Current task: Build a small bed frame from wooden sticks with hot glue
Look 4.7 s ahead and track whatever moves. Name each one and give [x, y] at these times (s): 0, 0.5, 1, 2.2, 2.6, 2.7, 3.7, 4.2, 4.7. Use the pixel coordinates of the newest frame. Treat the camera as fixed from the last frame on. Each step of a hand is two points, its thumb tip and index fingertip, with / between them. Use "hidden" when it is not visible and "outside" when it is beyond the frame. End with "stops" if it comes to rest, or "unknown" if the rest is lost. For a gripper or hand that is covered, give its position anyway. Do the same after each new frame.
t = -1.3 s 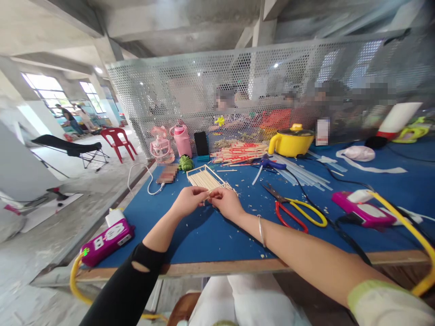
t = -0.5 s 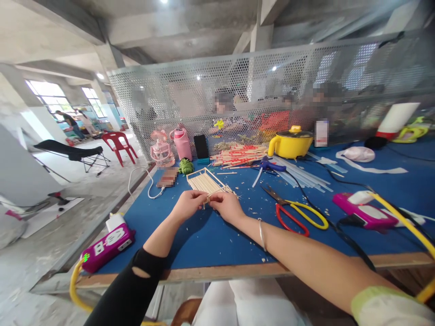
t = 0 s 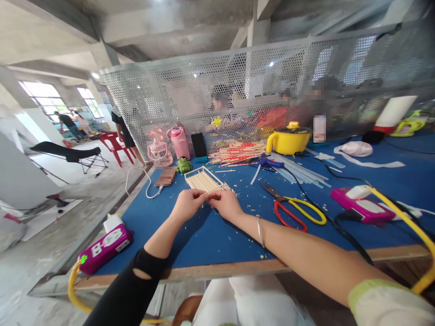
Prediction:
left hand: [209, 195]/[209, 198] [207, 194]/[207, 198] [206, 194]/[206, 201] [209, 196]/[207, 205] [208, 197]/[208, 204] [208, 197]/[208, 204] [205, 192]/[207, 193] [206, 196]/[208, 196] [207, 196]/[207, 189]
right hand: [208, 200]/[204, 200] [223, 190]/[224, 191] [211, 200]/[209, 204] [238, 183]/[231, 184] [209, 205]/[209, 208] [208, 203]/[208, 207] [208, 203]/[209, 205] stops

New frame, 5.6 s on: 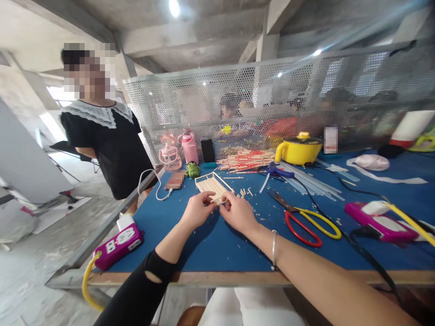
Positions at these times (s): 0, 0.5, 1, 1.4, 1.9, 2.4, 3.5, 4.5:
left hand: [216, 204]/[215, 195] [214, 204]/[215, 196] [217, 205]/[218, 195] [216, 206]/[216, 193] [215, 205]/[212, 189] [215, 213]/[212, 205] [214, 208]/[212, 208] [214, 209]/[212, 208]
right hand: [223, 206]/[220, 201] [234, 200]/[231, 183] [234, 203]/[234, 201] [230, 203]/[225, 196] [212, 203]/[216, 205] stops

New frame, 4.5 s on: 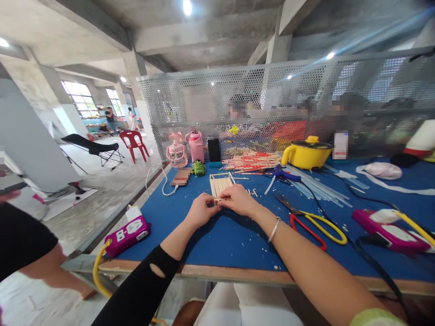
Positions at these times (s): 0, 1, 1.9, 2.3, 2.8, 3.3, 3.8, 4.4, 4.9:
short wooden stick: [218, 200] [220, 201] [220, 199] [221, 201] [216, 203] [218, 203] [219, 203] [214, 218] [209, 234]
right hand: [218, 202]/[220, 205] [219, 203]/[220, 205] [217, 201]/[221, 205] [219, 202]/[221, 205] [258, 191]/[252, 187] [297, 214]/[299, 213] [222, 203]/[216, 203] [219, 203]/[216, 204] [238, 209]/[235, 209]

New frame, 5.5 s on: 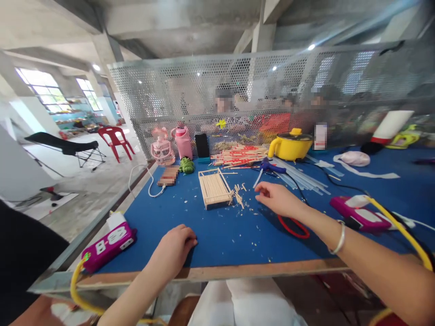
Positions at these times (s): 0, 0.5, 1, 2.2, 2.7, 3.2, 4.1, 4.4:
black smartphone: [202, 146] [202, 146] [202, 143] [123, 200] stops
pink water bottle: [184, 144] [184, 144] [184, 144] [184, 144] [164, 162] [162, 151] [184, 145] [184, 145]
left hand: [197, 237]/[197, 241] [189, 186]/[191, 188] [196, 203]/[202, 200] [197, 205]/[207, 197] [199, 210]/[208, 207] [198, 204]/[206, 205] [154, 189]/[153, 188] [174, 181]/[174, 182]
right hand: [255, 197]/[253, 194] [224, 171]/[225, 172] [206, 147]/[209, 146] [129, 196]/[131, 191] [135, 180]/[132, 172] [165, 160]/[160, 145] [195, 146]/[200, 135] [246, 177]/[242, 166]

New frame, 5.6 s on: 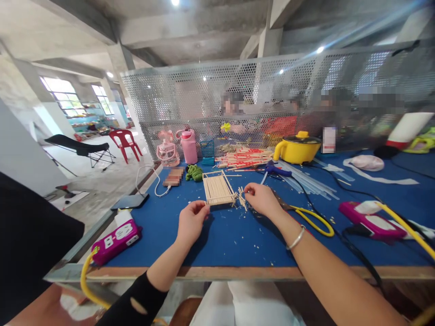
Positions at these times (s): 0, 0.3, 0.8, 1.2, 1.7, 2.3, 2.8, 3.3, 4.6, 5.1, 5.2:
short wooden stick: [206, 204] [213, 210] [212, 206] [216, 204] [214, 203] hidden hidden hidden hidden hidden hidden
left hand: [211, 204]/[208, 204] [216, 213]/[213, 213] [211, 213]/[207, 205] [218, 208]/[221, 204] [212, 205]/[214, 192] [219, 201]/[219, 197] [218, 202]/[219, 197] [219, 201]/[219, 198] [220, 201]/[218, 196] stops
right hand: [248, 195]/[245, 194] [236, 198]/[236, 200] [217, 208]/[216, 213] [218, 210]/[216, 210] [218, 205]/[218, 209] [219, 204]/[218, 208] [220, 205]/[217, 208] [219, 204]/[217, 207] [219, 204]/[215, 204] [233, 196]/[229, 192] [238, 194]/[233, 189]

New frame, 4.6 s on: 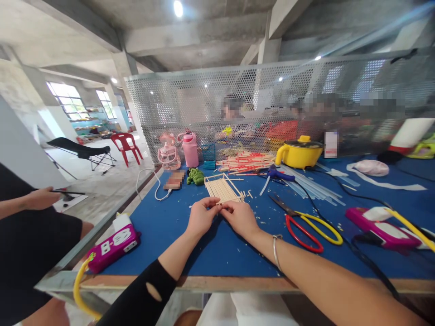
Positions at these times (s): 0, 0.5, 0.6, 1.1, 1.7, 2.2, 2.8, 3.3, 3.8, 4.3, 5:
left hand: [222, 206]/[220, 201] [221, 205]/[219, 199] [221, 206]/[219, 199] [220, 206]/[218, 199] [218, 205]/[217, 198] [218, 205]/[217, 197] [219, 206]/[217, 198] [219, 206]/[217, 197] [220, 206]/[217, 198] [219, 205]/[217, 198] [212, 207]/[219, 201]
right hand: [221, 208]/[218, 208] [236, 200]/[231, 197] [241, 198]/[235, 194] [237, 204]/[237, 196] [237, 206]/[236, 199] [228, 210]/[223, 209] [218, 211]/[216, 215] [245, 189]/[240, 185] [220, 213]/[216, 211] [219, 207]/[215, 207] [220, 207]/[217, 208]

